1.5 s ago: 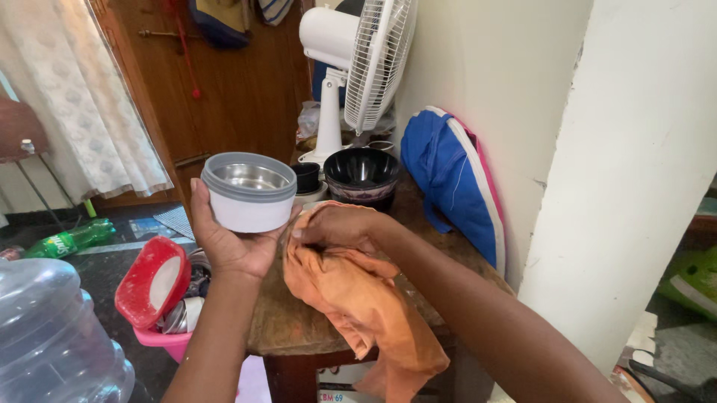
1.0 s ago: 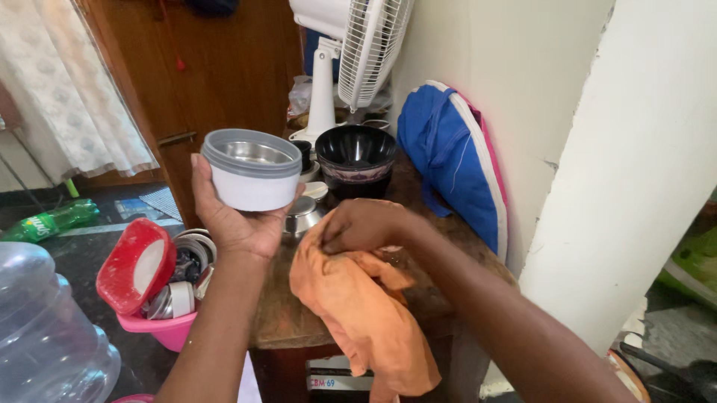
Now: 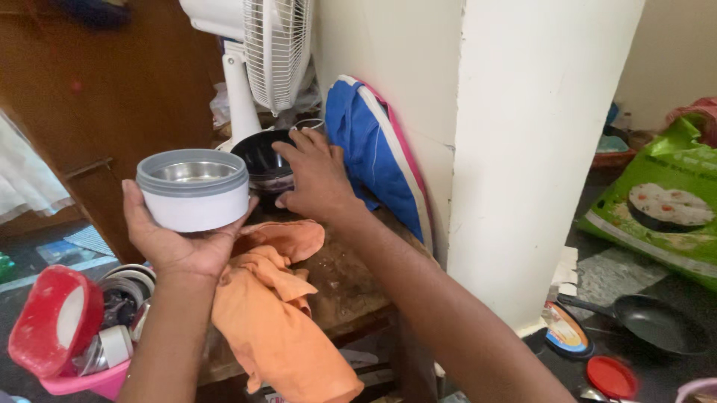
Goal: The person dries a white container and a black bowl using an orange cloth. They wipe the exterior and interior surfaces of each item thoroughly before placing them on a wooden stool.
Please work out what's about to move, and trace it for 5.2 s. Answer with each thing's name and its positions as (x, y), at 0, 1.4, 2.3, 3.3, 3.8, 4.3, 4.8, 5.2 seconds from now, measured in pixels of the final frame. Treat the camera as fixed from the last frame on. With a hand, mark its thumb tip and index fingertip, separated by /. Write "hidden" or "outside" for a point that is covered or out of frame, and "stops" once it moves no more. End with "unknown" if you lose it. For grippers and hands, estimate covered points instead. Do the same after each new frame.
white container with grey rim: (194, 189) (181, 163) (267, 111) hidden hidden hidden hidden hidden
black bowl with floral pattern: (267, 157) (299, 164) (319, 172) (290, 170) (295, 175) (300, 176) (293, 166) (291, 162)
black bowl with floral band: (269, 193) (300, 202) (304, 193) stops
left hand: (122, 186)/(180, 156) (110, 163)/(158, 143) (216, 113)/(216, 110) (255, 158)/(255, 143) (260, 160)/(260, 151) (253, 154)/(250, 136) (253, 150)/(237, 139) (265, 174)/(257, 157)
right hand: (280, 204)/(277, 141) (321, 209)/(325, 167) (289, 123)/(286, 104) (265, 137)/(282, 132) (267, 135)/(289, 133) (275, 146)/(304, 149) (298, 197)/(295, 186) (300, 174)/(301, 165)

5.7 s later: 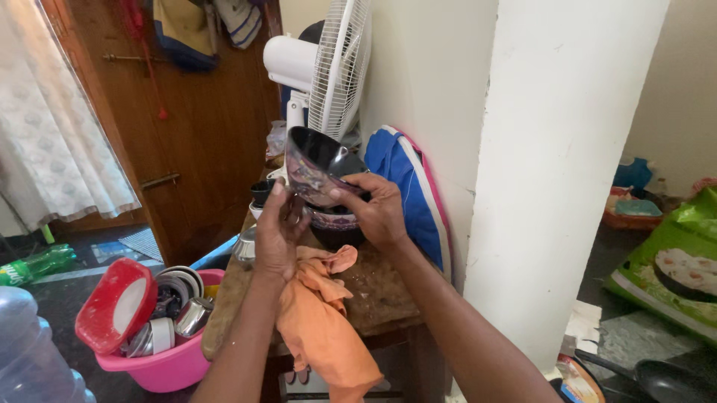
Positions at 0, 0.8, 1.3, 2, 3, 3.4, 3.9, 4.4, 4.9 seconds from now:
orange cloth: (322, 319) (322, 319) (335, 353) (354, 347) (333, 342) (318, 350) (278, 321) (285, 343) (309, 325)
black bowl with floral pattern: (325, 169) (285, 217) (262, 219) (327, 245) (302, 240) (280, 243) (307, 246) (297, 253) (267, 249)
left hand: (279, 191)/(294, 179) (237, 228)/(270, 214) (237, 242)/(236, 219) (322, 280)/(301, 209) (263, 255)/(273, 239) (240, 257)/(266, 244) (256, 262)/(276, 249) (246, 260)/(267, 251) (236, 258)/(256, 235)
right hand: (334, 195)/(335, 188) (316, 269)/(314, 260) (298, 318)/(329, 253) (345, 239)/(345, 220) (289, 286)/(291, 247) (273, 281)/(260, 257) (261, 267)/(266, 243) (264, 273)/(269, 244) (278, 280)/(261, 261)

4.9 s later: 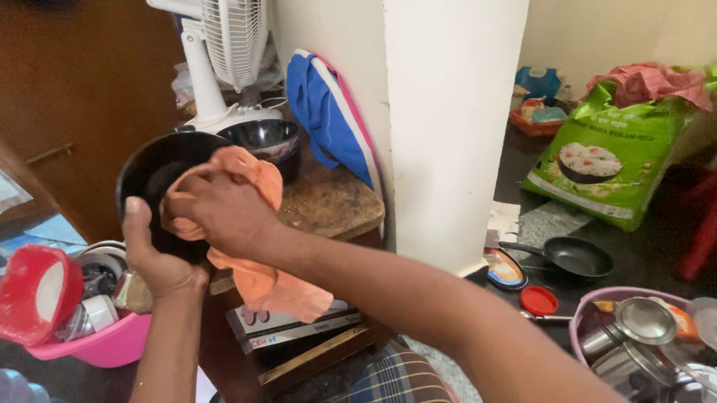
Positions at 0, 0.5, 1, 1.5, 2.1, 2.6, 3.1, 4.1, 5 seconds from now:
orange cloth: (255, 263) (216, 275) (247, 288) (266, 262) (272, 273) (250, 268) (258, 255) (273, 220) (248, 251)
black bowl with floral pattern: (179, 193) (211, 188) (198, 196) (194, 196) (196, 194) (183, 195) (180, 194) (184, 189) (167, 189)
left hand: (139, 204)/(161, 180) (164, 209)/(159, 177) (141, 204)/(149, 181) (149, 201)/(154, 176) (149, 192)/(154, 172) (141, 199)/(149, 180) (136, 198)/(148, 181) (131, 191)/(150, 180) (110, 204)/(140, 181)
right hand: (203, 223)/(177, 207) (187, 204)/(183, 182) (203, 228)/(178, 209) (217, 222)/(189, 211) (209, 210)/(196, 205) (208, 221)/(184, 209) (215, 206)/(186, 202) (258, 143)/(252, 124) (196, 211)/(170, 186)

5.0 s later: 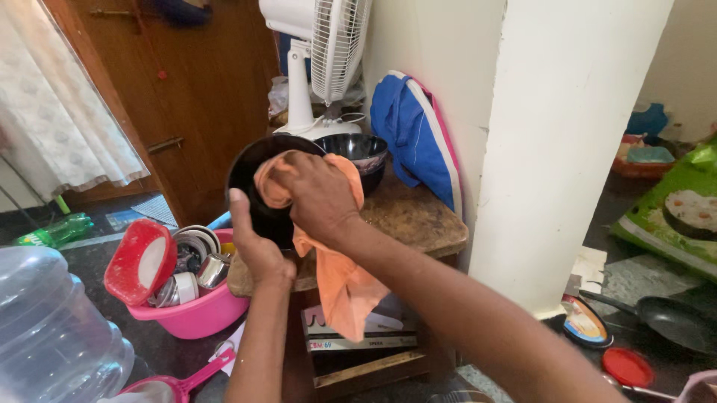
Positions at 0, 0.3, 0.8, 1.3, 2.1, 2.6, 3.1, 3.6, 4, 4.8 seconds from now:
orange cloth: (332, 257) (329, 275) (322, 277) (320, 282) (337, 268) (338, 279) (297, 275) (335, 286) (307, 297) (343, 290)
black bowl with floral pattern: (276, 189) (299, 185) (303, 185) (296, 190) (287, 193) (300, 193) (309, 193) (306, 192) stops
left hand: (232, 196)/(254, 179) (246, 191)/(269, 186) (253, 192)/(269, 186) (250, 195)/(271, 184) (251, 188)/(262, 182) (258, 192)/(266, 184) (262, 197)/(266, 179) (279, 196)/(263, 174) stops
right hand: (293, 213)/(276, 187) (292, 227)/(279, 209) (297, 219)/(277, 209) (284, 219)/(269, 197) (301, 222)/(285, 206) (290, 239)/(273, 219) (274, 218)/(270, 196) (300, 236)/(289, 213) (283, 222)/(279, 214) (300, 221)/(299, 215)

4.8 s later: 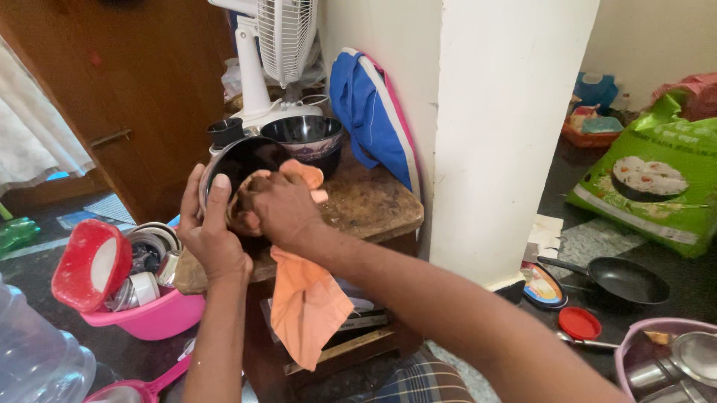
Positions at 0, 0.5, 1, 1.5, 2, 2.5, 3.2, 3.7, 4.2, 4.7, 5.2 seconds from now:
orange cloth: (300, 278) (257, 274) (269, 271) (279, 279) (277, 285) (310, 270) (287, 276) (286, 277) (296, 283) (284, 280) (297, 272)
left hand: (220, 183)/(204, 168) (217, 185)/(207, 165) (205, 184)/(207, 171) (203, 184)/(206, 167) (212, 181)/(209, 163) (202, 178)/(210, 170) (219, 182)/(222, 167) (216, 180)/(223, 167) (215, 181)/(228, 178) stops
right hand: (250, 212)/(248, 206) (231, 205)/(225, 196) (242, 210)/(231, 203) (240, 210)/(241, 201) (241, 211)/(236, 205) (277, 195)/(282, 163) (247, 197)/(246, 176) (237, 197)/(236, 182) (239, 206)/(233, 192) (253, 204)/(259, 201) (263, 218)/(243, 203)

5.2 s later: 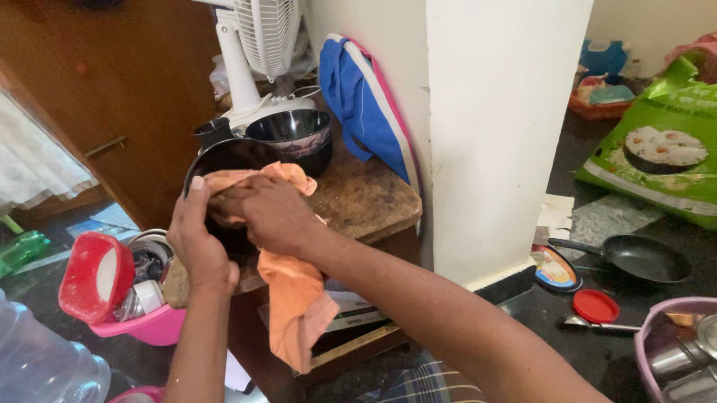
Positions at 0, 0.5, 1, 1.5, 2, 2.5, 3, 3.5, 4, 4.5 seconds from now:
orange cloth: (289, 274) (275, 277) (281, 270) (262, 281) (296, 288) (258, 281) (319, 255) (298, 256) (245, 280) (284, 270)
black bowl with floral pattern: (237, 188) (244, 189) (244, 190) (239, 191) (234, 192) (241, 191) (220, 192) (234, 192) (246, 191) (229, 186)
left hand: (193, 186)/(208, 179) (199, 187)/(210, 173) (186, 188)/(209, 182) (186, 186)/(212, 184) (197, 186)/(198, 169) (190, 186)/(207, 180) (173, 185)/(193, 186) (194, 187)/(196, 169) (198, 188)/(199, 168) (187, 188)/(188, 169)
right hand: (247, 221)/(225, 206) (247, 187)/(259, 191) (244, 224)/(228, 206) (214, 228)/(204, 204) (236, 206)/(225, 189) (218, 196)/(222, 169) (250, 197)/(234, 182) (224, 207)/(233, 192) (218, 174)/(224, 163) (240, 224)/(229, 207)

